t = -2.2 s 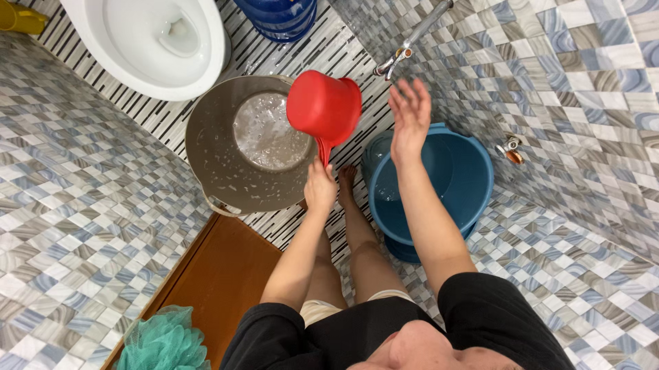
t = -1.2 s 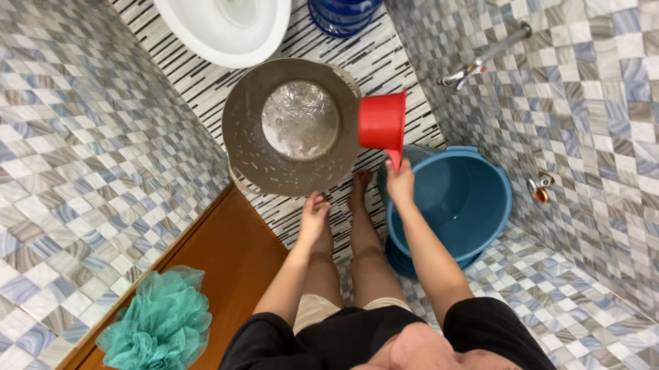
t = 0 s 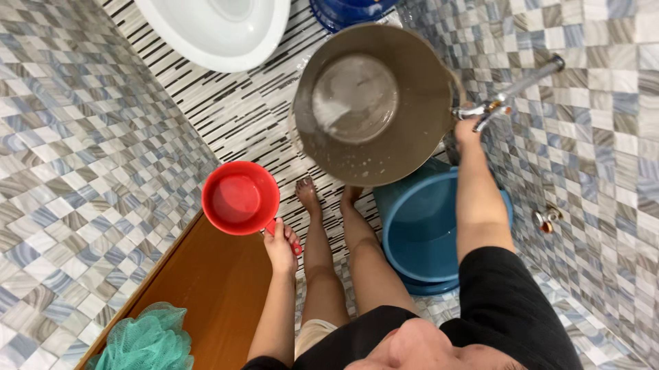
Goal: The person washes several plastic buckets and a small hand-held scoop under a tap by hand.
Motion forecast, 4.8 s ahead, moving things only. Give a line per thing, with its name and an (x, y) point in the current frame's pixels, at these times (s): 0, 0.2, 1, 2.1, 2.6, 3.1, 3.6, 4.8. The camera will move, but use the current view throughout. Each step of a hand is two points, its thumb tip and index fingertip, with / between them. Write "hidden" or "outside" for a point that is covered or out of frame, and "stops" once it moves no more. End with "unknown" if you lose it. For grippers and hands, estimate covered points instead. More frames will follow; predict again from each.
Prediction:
red plastic scoop: (240, 198) (252, 194) (253, 200) (337, 199) (408, 242) (338, 210) (278, 57) outside
taupe plastic bucket with two handles: (373, 104) (395, 99) stops
chrome tap lever: (490, 113) (495, 120) (539, 131) (526, 124) stops
left hand: (278, 219)/(279, 227) (286, 217)/(286, 224) (286, 220)/(285, 224) (327, 248)/(330, 237) (392, 268)/(385, 259) (308, 239)/(308, 238) (275, 131)/(274, 120) (308, 6)/outside
right hand: (453, 108)/(457, 104) (497, 118)/(500, 109) (517, 131)/(525, 108) (432, 96)/(431, 92) (436, 106)/(427, 108) (409, 122)/(427, 104) (419, 112)/(434, 92) (436, 101)/(433, 91)

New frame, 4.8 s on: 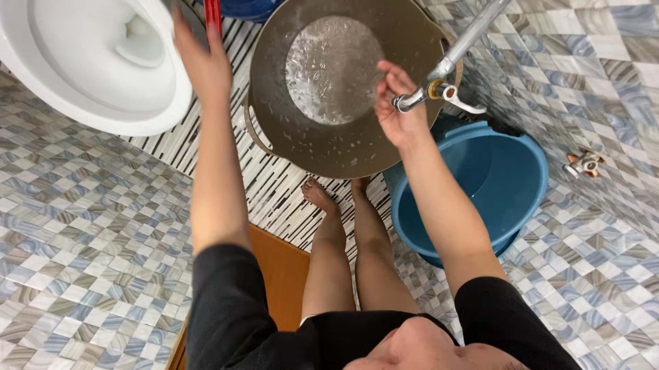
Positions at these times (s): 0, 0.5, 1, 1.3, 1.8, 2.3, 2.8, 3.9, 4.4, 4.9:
red plastic scoop: (212, 10) (226, 45) stops
taupe plastic bucket with two handles: (347, 82) (346, 101) (294, 126) (326, 96) (323, 88) (322, 87) (324, 95) (319, 99) stops
left hand: (214, 31)/(180, 14) (266, 161)/(275, 171) (380, 108)/(378, 93) (405, 48)/(406, 40) (315, 145)/(316, 135) (297, 178)/(287, 169) (316, 171)/(312, 159) (364, 111)/(374, 99) (313, 141)/(302, 131) (304, 194)/(296, 190)
right hand: (390, 77)/(382, 66) (415, 76)/(403, 67) (378, 137)/(377, 126) (411, 95)/(412, 89) (374, 71)/(365, 64) (405, 75)/(405, 67) (387, 80)/(372, 81) (392, 106)/(383, 101) (393, 82)/(405, 67) (396, 47)/(401, 56)

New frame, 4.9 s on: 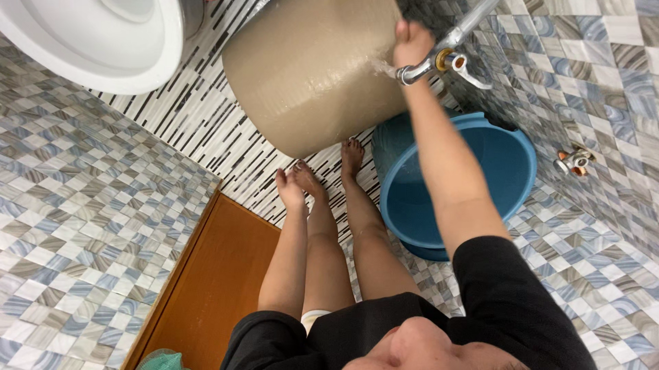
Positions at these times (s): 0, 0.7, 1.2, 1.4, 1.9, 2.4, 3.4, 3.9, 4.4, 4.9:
taupe plastic bucket with two handles: (314, 72) (322, 68) (333, 101) (318, 110) (312, 111) (320, 91) (321, 121) (301, 127) (313, 83) (334, 70)
left hand: (290, 170)/(282, 165) (402, 76)/(406, 55) (361, 58)/(340, 60) (294, 64)/(278, 74) (320, 73)/(293, 58) (263, 79)/(253, 96) (273, 178)/(279, 181) (348, 131)/(349, 124) (374, 50)/(383, 29) (245, 135)/(252, 135)
right hand: (396, 22)/(400, 34) (391, 126)/(385, 118) (383, 138)/(376, 132) (375, 113)/(366, 105) (401, 50)/(391, 40) (404, 104)/(394, 94) (340, 186)/(357, 162) (373, 163)/(380, 135) (395, 118)/(398, 113) (425, 59)/(434, 43)

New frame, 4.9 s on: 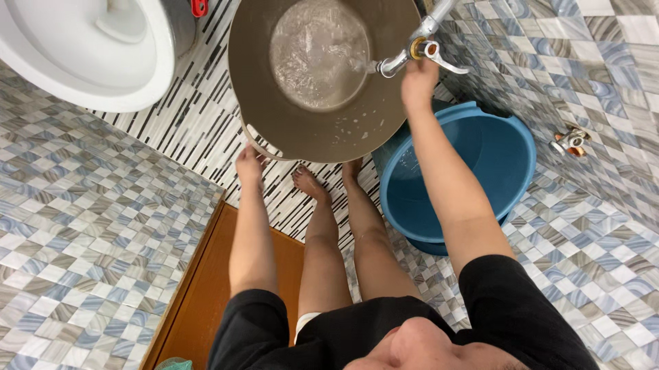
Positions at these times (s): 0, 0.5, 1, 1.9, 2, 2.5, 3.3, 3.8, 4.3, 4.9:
taupe plastic bucket with two handles: (324, 70) (327, 83) (316, 91) (193, 196) (169, 203) (48, 230) (75, 237) (219, 144) (299, 179) (335, 80)
chrome tap lever: (443, 60) (443, 60) (451, 59) (452, 90) (452, 90) (452, 90) (452, 90) (452, 90) (449, 71) (456, 33)
left hand: (245, 142)/(253, 142) (250, 161)/(270, 177) (274, 179)/(301, 193) outside outside outside/(129, 348) outside (195, 337)/(188, 369) (302, 207)/(275, 219) (342, 105)/(341, 101)
right hand: (411, 51)/(418, 34) (388, 36)/(377, 44) (453, 65)/(477, 35) (355, 33)/(363, 33) outside outside/(459, 54) (332, 34)/(333, 57) (381, 152)/(371, 154) (408, 57)/(452, 14) (428, 66)/(419, 13)

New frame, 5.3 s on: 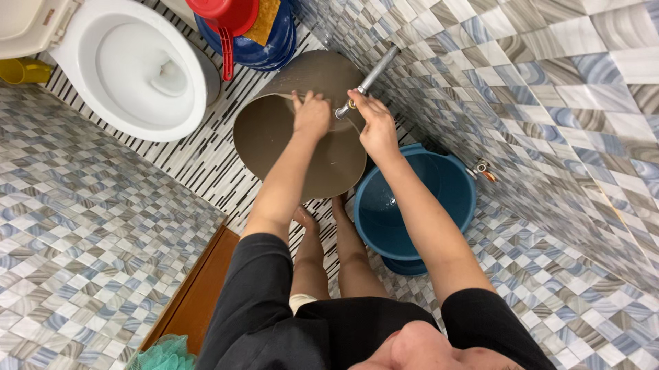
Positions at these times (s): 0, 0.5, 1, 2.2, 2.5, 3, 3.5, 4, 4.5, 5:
taupe plastic bucket with two handles: (304, 125) (295, 125) (303, 136) (304, 140) (292, 140) (290, 131) (276, 172) (220, 231) (169, 238) (136, 319)
chrome tap lever: (355, 102) (357, 103) (359, 110) (357, 107) (364, 106) (363, 100) (378, 101) stops
left hand: (325, 112)/(327, 106) (322, 115)/(307, 114) (316, 138)/(301, 143) (317, 105)/(314, 104) (275, 116)/(279, 119) (255, 160)/(265, 162) (230, 224)/(241, 226) (172, 305)/(187, 299) (145, 311)/(150, 310) outside
right hand: (372, 121)/(351, 90) (374, 121)/(353, 90) (381, 121)/(358, 92) (376, 123)/(355, 92) (383, 118)/(360, 90) (383, 115)/(363, 85) (362, 130)/(401, 110) (318, 192)/(324, 181) (155, 176)/(143, 177) (355, 190)/(367, 192)

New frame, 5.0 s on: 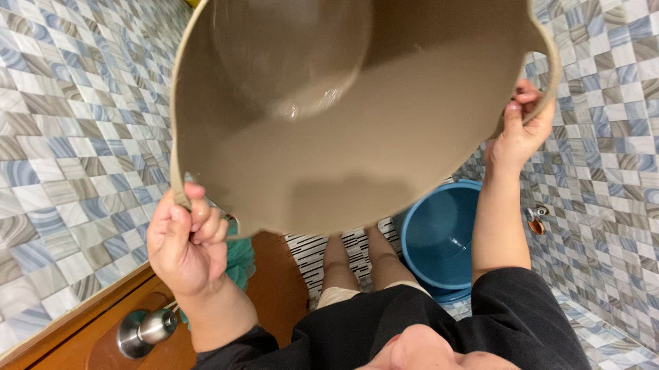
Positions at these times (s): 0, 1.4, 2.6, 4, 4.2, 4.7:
taupe plastic bucket with two handles: (345, 103) (262, 79) (351, 164) (386, 125) (383, 125) (390, 123)
chrome tap lever: (473, 104) (473, 104) (473, 104) (459, 104) stops
left hand: (169, 206)/(191, 191) (266, 84)/(267, 68) (291, 226)/(278, 204) (340, 171)/(330, 156) (347, 177)/(338, 164) (384, 183)/(385, 181)
right hand: (507, 99)/(519, 99) (357, 220)/(349, 216) (423, 149)/(421, 148) (469, 118)/(463, 103) (470, 117)/(463, 103) (462, 126)/(463, 105)

